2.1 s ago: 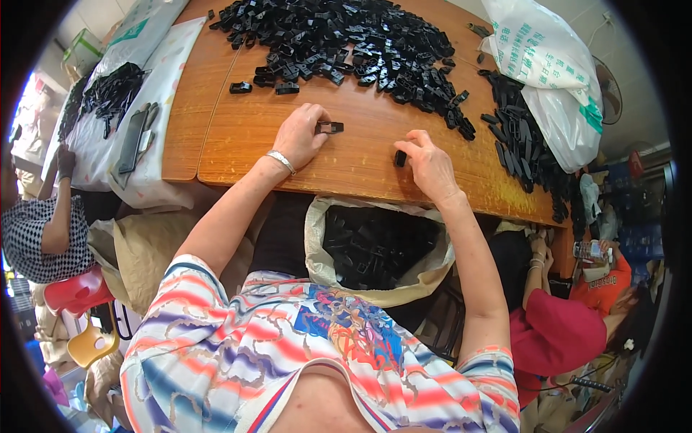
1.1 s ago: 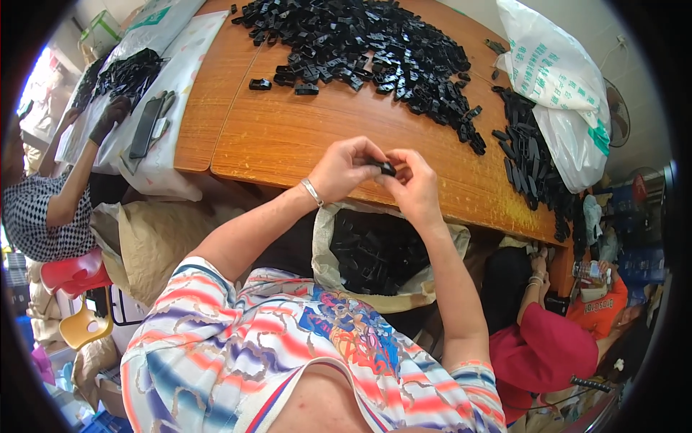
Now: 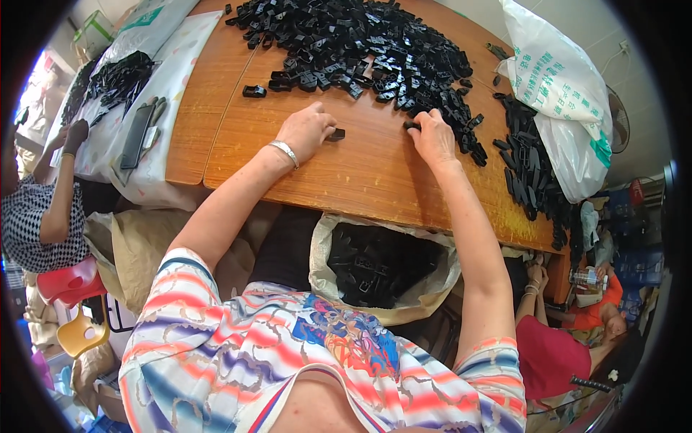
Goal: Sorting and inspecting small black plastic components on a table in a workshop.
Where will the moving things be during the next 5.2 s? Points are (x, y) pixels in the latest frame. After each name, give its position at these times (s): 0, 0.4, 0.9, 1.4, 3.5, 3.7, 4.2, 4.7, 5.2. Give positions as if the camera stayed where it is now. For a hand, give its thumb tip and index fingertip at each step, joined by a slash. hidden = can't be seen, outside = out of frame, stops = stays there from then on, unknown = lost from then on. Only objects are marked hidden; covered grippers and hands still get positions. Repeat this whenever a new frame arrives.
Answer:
black plastic frame piece: (334, 135) (335, 136) (336, 136) (356, 150) hidden hidden hidden hidden hidden
black plastic clip piece: (412, 126) (416, 155) (404, 154) (411, 161) hidden hidden hidden hidden hidden
black plastic frame piece: (254, 92) (254, 92) (254, 92) (254, 92) (343, 140) (354, 146) (386, 166) (387, 173) hidden
black plastic clip piece: hidden hidden hidden hidden (414, 128) (412, 138) (396, 161) (391, 173) hidden
left hand: (331, 128)/(331, 124) (332, 142)/(332, 124) (330, 141)/(329, 129) (351, 154)/(351, 140) (339, 150)/(340, 133) (352, 154)/(354, 137) (378, 168)/(382, 152) (383, 177)/(388, 157) (363, 212)/(366, 204)
right hand: (412, 130)/(418, 122) (428, 161)/(423, 149) (403, 157)/(409, 148) (407, 164)/(412, 150) (407, 130)/(417, 120) (407, 146)/(416, 136) (394, 169)/(403, 162) (382, 179)/(397, 172) (371, 265)/(384, 253)

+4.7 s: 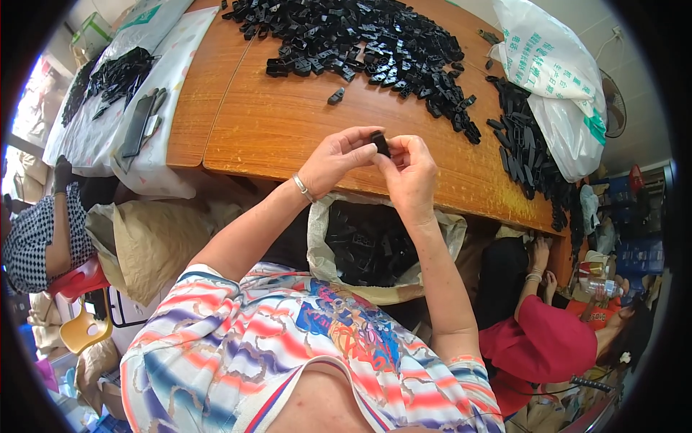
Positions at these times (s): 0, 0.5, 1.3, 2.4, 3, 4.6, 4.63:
black plastic frame piece: hidden hidden (295, 94) (379, 147) (369, 167) (375, 125) (374, 126)
black plastic clip piece: (336, 96) (336, 96) (347, 118) (390, 150) (381, 174) (394, 132) (394, 133)
left hand: (375, 151)/(380, 133) (358, 188)/(360, 180) (303, 100)/(293, 97) (372, 152)/(378, 136) (377, 169)/(385, 154) (369, 112)/(378, 121) (369, 113)/(378, 121)
right hand: (375, 154)/(390, 147) (368, 242)/(381, 231) (345, 129)/(359, 119) (386, 159)/(393, 143) (374, 182)/(385, 171) (394, 141)/(399, 127) (395, 142)/(400, 127)

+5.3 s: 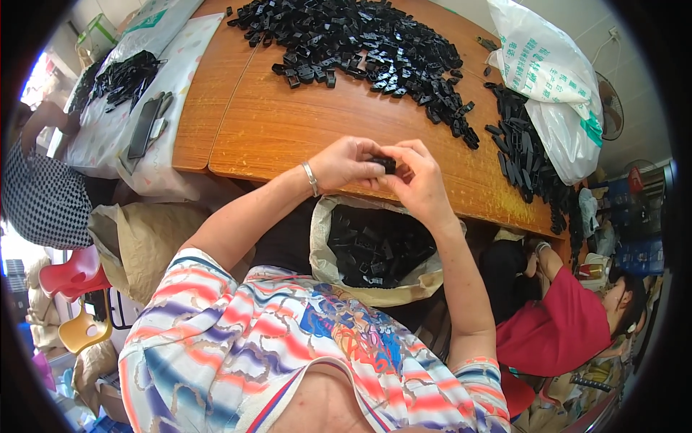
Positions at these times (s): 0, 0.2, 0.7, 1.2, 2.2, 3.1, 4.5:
black plastic frame piece: (377, 163) (380, 185) (379, 209) (374, 238) hidden hidden hidden
black plastic clip piece: (388, 167) (390, 188) (388, 212) (381, 241) hidden hidden hidden
pile of black plastic parts: (357, 45) (357, 45) (357, 45) (357, 45) (359, 50) (369, 66) (374, 70)
left hand: (381, 168)/(388, 160) (383, 192)/(390, 181) (383, 216)/(387, 203) (376, 247)/(375, 238) (399, 36)/(386, 24) (437, 72)/(431, 54) (340, 58)/(333, 41)
right hand: (387, 175)/(386, 155) (385, 197)/(392, 175) (383, 222)/(392, 201) (376, 248)/(383, 238) (448, 43)/(452, 46) (436, 63)/(435, 59) (399, 144)/(400, 129)

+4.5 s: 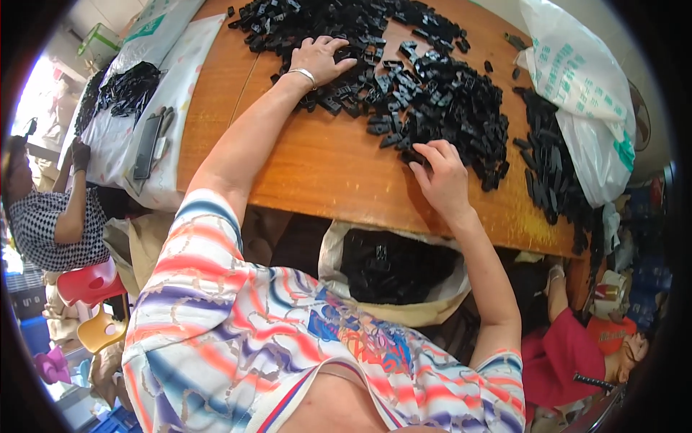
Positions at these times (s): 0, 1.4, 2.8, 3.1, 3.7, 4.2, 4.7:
pile of black plastic parts: (389, 76) (384, 104) stops
black plastic clip piece: (415, 157) (376, 177) hidden hidden hidden hidden hidden
black plastic clip piece: hidden hidden (398, 143) (384, 155) (379, 171) (365, 178) (358, 185)
left hand: (352, 61)/(343, 40) (343, 172)/(344, 155) (354, 187)/(349, 175) (347, 186)/(347, 168) (347, 185)/(346, 172) stops
right hand: (417, 162)/(419, 145) (381, 185)/(381, 172) (404, 149)/(398, 140) (385, 160)/(383, 148) (381, 179)/(378, 164) (365, 185)/(365, 172) (368, 192)/(362, 176)

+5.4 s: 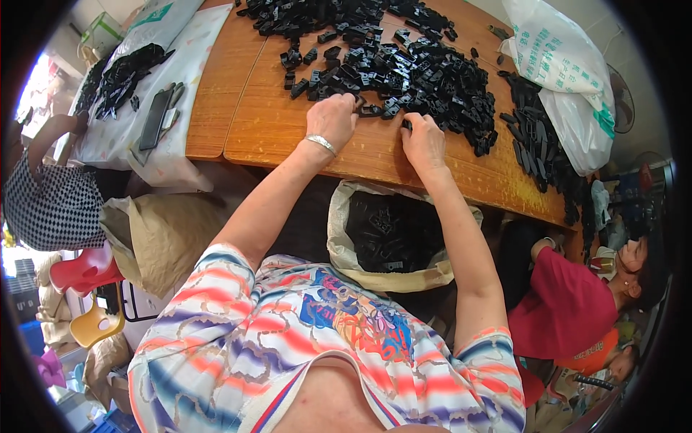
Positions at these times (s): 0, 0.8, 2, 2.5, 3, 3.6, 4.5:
black plastic frame piece: (356, 106) (379, 155) (376, 152) (379, 152) hidden hidden hidden
black plastic clip piece: (408, 126) (410, 156) (387, 154) (385, 157) hidden hidden hidden
black plastic frame piece: hidden hidden (371, 110) (371, 110) (371, 108) (386, 137) (380, 137)
black plastic clip piece: hidden hidden hidden hidden hidden (427, 152) (393, 139)
left hand: (357, 113)/(349, 109) (373, 148)/(382, 141) (372, 158)/(371, 144) (374, 160)/(373, 145) (365, 111)/(362, 105) (376, 145)/(378, 138) (374, 141)/(373, 128)
right hand: (404, 127)/(409, 115) (408, 161)/(413, 149) (388, 160)/(388, 146) (388, 165)/(388, 145) (438, 155)/(437, 150) (426, 142)/(430, 144) (390, 143)/(391, 130)

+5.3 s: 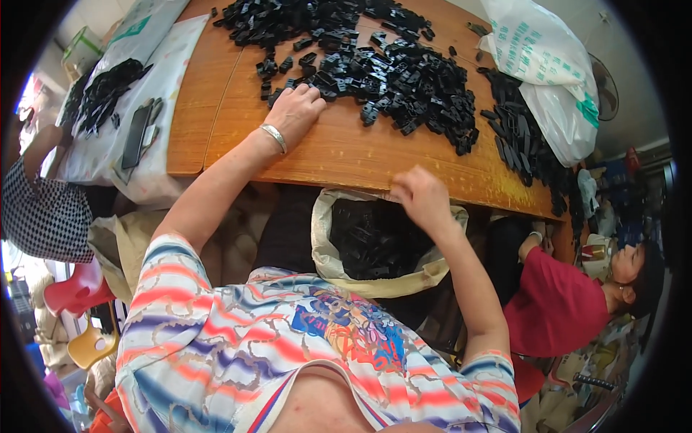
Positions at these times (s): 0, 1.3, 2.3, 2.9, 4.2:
left hand: (314, 112)/(320, 109) (358, 155)/(359, 141) (320, 200)/(321, 195) (339, 213)/(326, 206) (317, 233)/(311, 245)
right hand: (398, 191)/(398, 181) (376, 156)/(377, 144) (434, 221)/(440, 211) (462, 233)/(467, 216) (372, 240)/(376, 209)

